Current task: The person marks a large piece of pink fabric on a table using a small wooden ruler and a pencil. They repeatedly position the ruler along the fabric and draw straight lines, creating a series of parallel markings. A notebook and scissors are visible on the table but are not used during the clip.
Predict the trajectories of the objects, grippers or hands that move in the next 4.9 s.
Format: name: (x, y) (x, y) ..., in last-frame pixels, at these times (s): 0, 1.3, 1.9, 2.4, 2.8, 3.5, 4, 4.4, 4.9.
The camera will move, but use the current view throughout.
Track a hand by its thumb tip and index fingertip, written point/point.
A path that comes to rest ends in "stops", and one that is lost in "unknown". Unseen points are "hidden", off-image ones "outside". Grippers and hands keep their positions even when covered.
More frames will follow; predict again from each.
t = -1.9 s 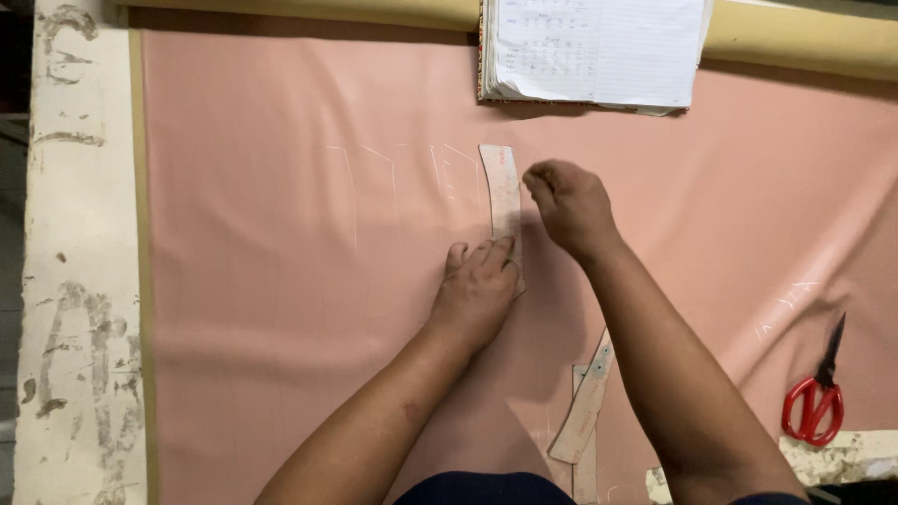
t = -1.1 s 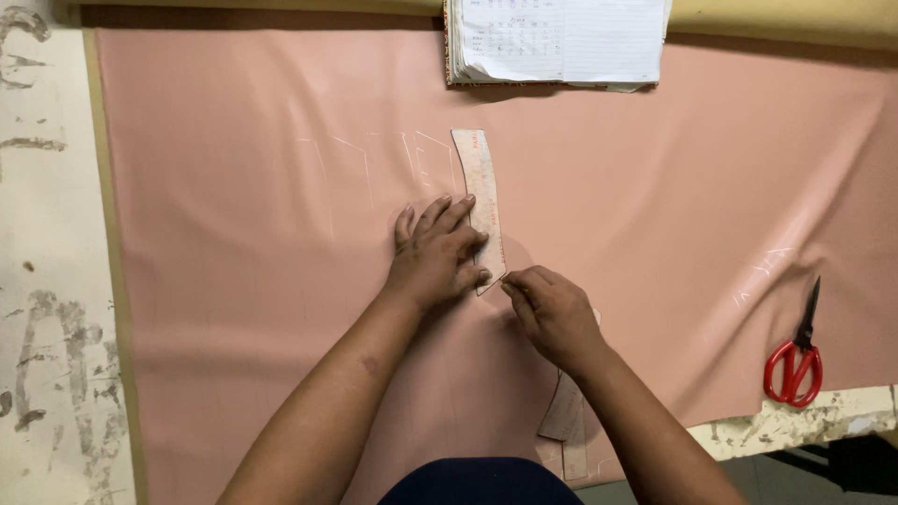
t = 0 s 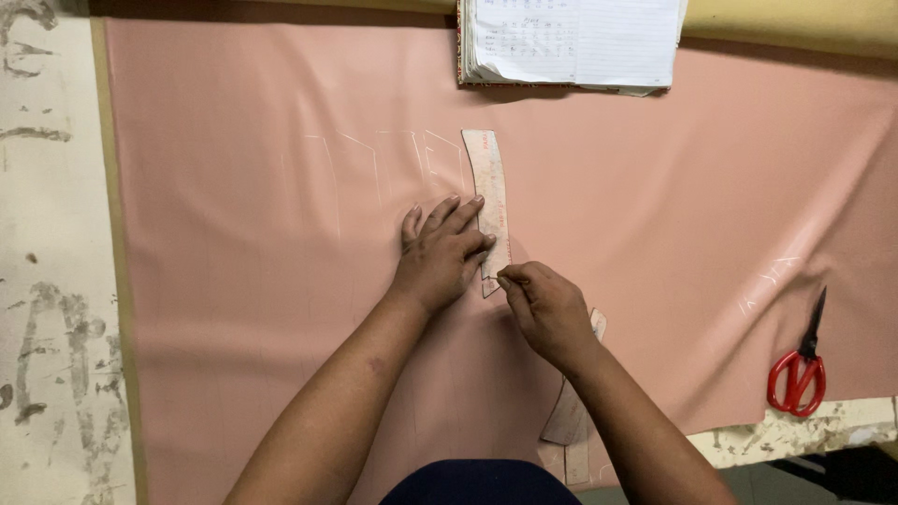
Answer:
notched wooden pattern ruler: (492, 210) (493, 211) (598, 246) (615, 230) (534, 210) stops
thin yellow marking pencil: (494, 279) (513, 233) (580, 261) (638, 285) (571, 234) hidden hidden hidden (551, 196)
left hand: (483, 254)/(488, 245) (482, 269)/(482, 220) (481, 263)/(474, 209) (489, 265)/(479, 212) (492, 264)/(491, 221) (515, 253)/(517, 216) (524, 272)/(514, 215) (526, 275)/(517, 214) (538, 263)/(525, 230)
right hand: (502, 280)/(505, 275) (521, 232)/(518, 221) (629, 222)/(627, 215) (613, 278)/(619, 260) (549, 243)/(555, 224) (552, 258)/(554, 228) (554, 261)/(552, 225) (553, 263)/(552, 226) (562, 194)/(559, 190)

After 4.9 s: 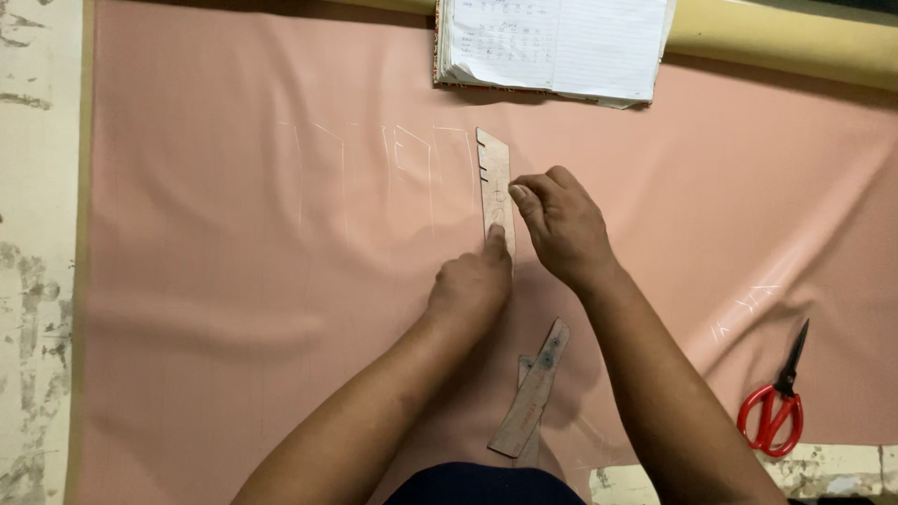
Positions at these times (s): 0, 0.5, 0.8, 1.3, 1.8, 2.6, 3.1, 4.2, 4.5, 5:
notched wooden pattern ruler: (497, 210) (497, 217) (498, 210) (498, 211) (499, 208) (499, 208) (500, 212) (501, 215) (498, 214) (551, 207)
thin yellow marking pencil: (511, 198) (484, 217) (489, 175) (485, 158) (484, 139) (504, 138) (523, 248) (492, 255) (525, 274) (545, 306)
left hand: (499, 267)/(491, 233) (507, 274)/(494, 233) (501, 273)/(501, 244) (504, 271)/(499, 254) (500, 272)/(498, 253) (500, 269)/(501, 255) (491, 278)/(498, 243) (479, 241)/(496, 229) (467, 251)/(483, 219) (517, 276)/(515, 269)
right hand: (519, 195)/(520, 193) (478, 197)/(485, 197) (491, 162)/(498, 160) (489, 149)/(496, 148) (484, 127)/(491, 129) (509, 120)/(516, 123) (532, 246)/(536, 242) (498, 260)/(500, 254) (539, 261)/(529, 269) (567, 283)/(541, 284)

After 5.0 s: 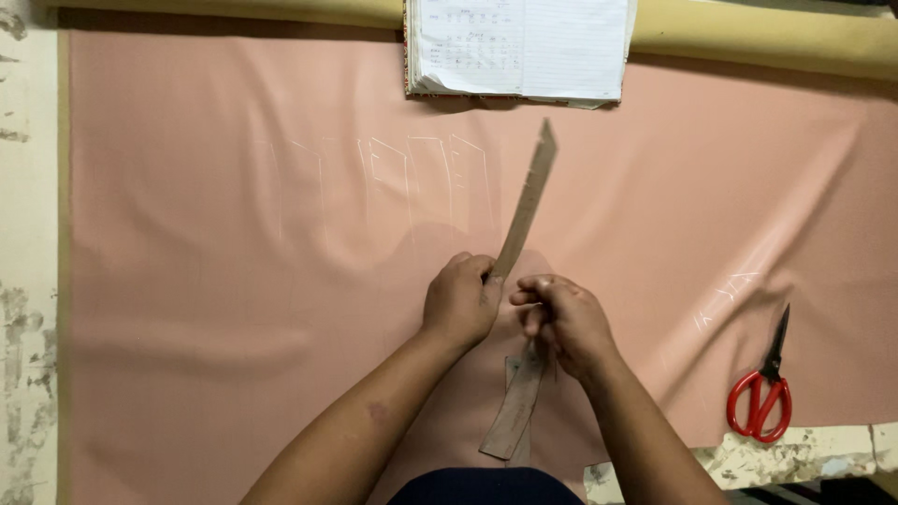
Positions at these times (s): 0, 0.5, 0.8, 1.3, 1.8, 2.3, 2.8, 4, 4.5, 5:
notched wooden pattern ruler: (525, 208) (535, 225) (523, 220) (522, 221) (523, 221) (520, 215) stops
thin yellow marking pencil: (528, 306) (538, 364) (545, 403) (559, 478) (549, 266) (546, 255) stops
left hand: (496, 277)/(494, 271) (498, 269)/(493, 213) (509, 271)/(505, 225) (510, 270)/(506, 224) (497, 256)/(505, 226) (512, 276)/(505, 234) (494, 258)/(502, 231) (503, 286)/(501, 232) (508, 287)/(502, 231) (506, 284)/(511, 251)
right hand: (547, 281)/(523, 284) (556, 248)/(551, 247) (563, 256)/(558, 228) (555, 455)/(532, 418) (539, 283)/(547, 251) (540, 275)/(538, 241) stops

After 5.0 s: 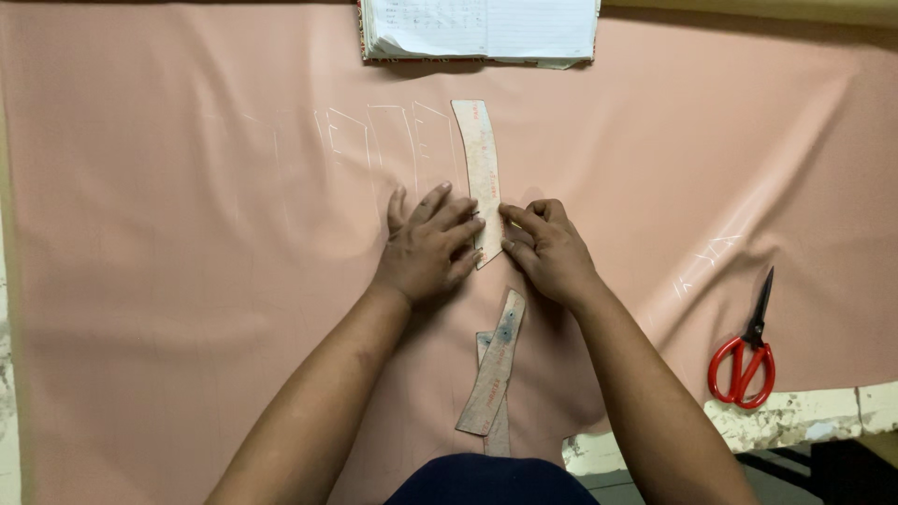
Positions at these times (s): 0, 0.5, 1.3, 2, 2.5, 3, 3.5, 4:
thin yellow marking pencil: (514, 224) (511, 208) (482, 246) (478, 223) (474, 193) (456, 97) (488, 94) (511, 215)
left hand: (475, 257)/(479, 221) (493, 270)/(488, 251) (515, 295)/(515, 287) (502, 282)/(499, 239) (504, 255)/(500, 248) (492, 224)/(495, 201) (491, 224)/(495, 196) (485, 239)/(494, 194)
right hand: (508, 243)/(504, 209) (515, 201)/(509, 197) (473, 231)/(484, 230) (478, 206)/(484, 209) (469, 178)/(479, 182) (454, 84)/(459, 84) (488, 77)/(496, 79) (521, 215)/(524, 211)

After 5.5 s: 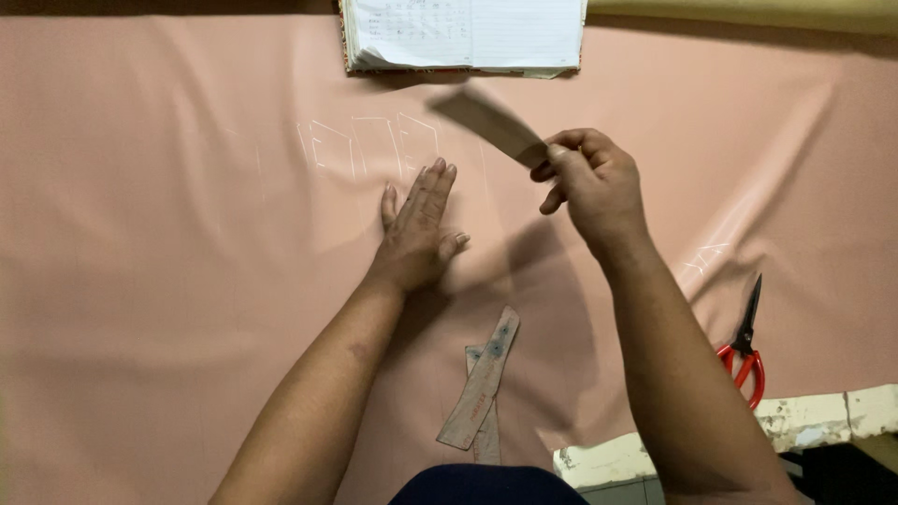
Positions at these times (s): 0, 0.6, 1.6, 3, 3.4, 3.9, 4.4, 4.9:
notched wooden pattern ruler: (494, 126) (520, 190) (514, 193) (511, 193) (511, 191) stops
thin yellow marking pencil: hidden hidden hidden hidden hidden (508, 201) (500, 149) (499, 141)
left hand: (461, 239)/(452, 169) (475, 248)/(492, 210) (469, 245)/(504, 221) unknown
right hand: (557, 154)/(548, 153) (535, 211)/(543, 184) (526, 238)/(531, 193) (526, 239)/(529, 195) (528, 238)/(531, 198) (505, 181)/(509, 183) (504, 139)/(507, 137) (503, 128)/(509, 127)

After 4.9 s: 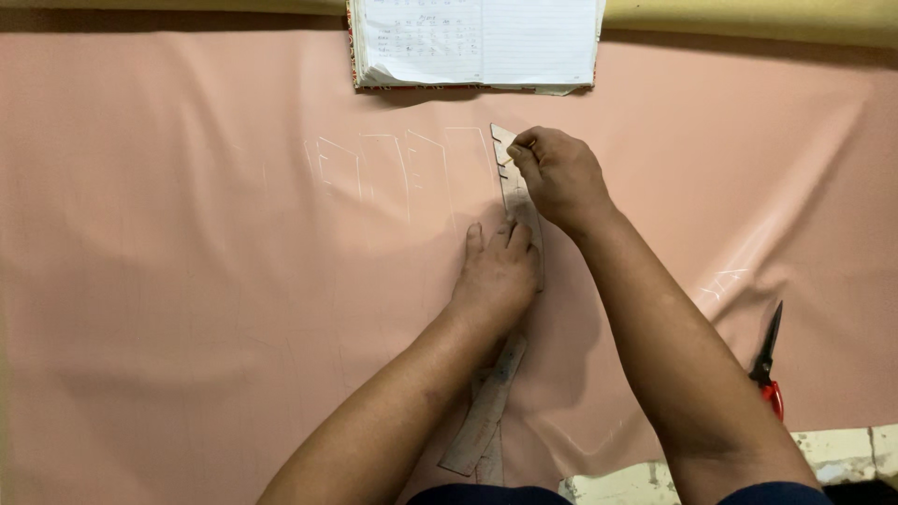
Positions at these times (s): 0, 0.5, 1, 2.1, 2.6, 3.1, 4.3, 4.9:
notched wooden pattern ruler: (521, 205) (519, 204) (519, 205) (521, 209) (523, 211) (521, 211) (591, 224) (637, 248)
thin yellow marking pencil: (508, 160) (499, 138) (498, 132) (551, 248) (541, 295) (521, 279) hidden (682, 216)
left hand: (530, 268)/(523, 254) (520, 274)/(522, 253) (521, 272)/(524, 254) (516, 277)/(525, 247) (515, 267)/(522, 248) (509, 250)/(520, 246) (491, 243)/(493, 217) (506, 256)/(493, 220)
right hand: (512, 148)/(518, 146) (505, 127)/(509, 128) (502, 117)/(507, 118) (562, 248)/(564, 245) (552, 300)/(553, 295) (528, 286)/(532, 278) (602, 259)/(618, 246) (653, 222)/(662, 211)

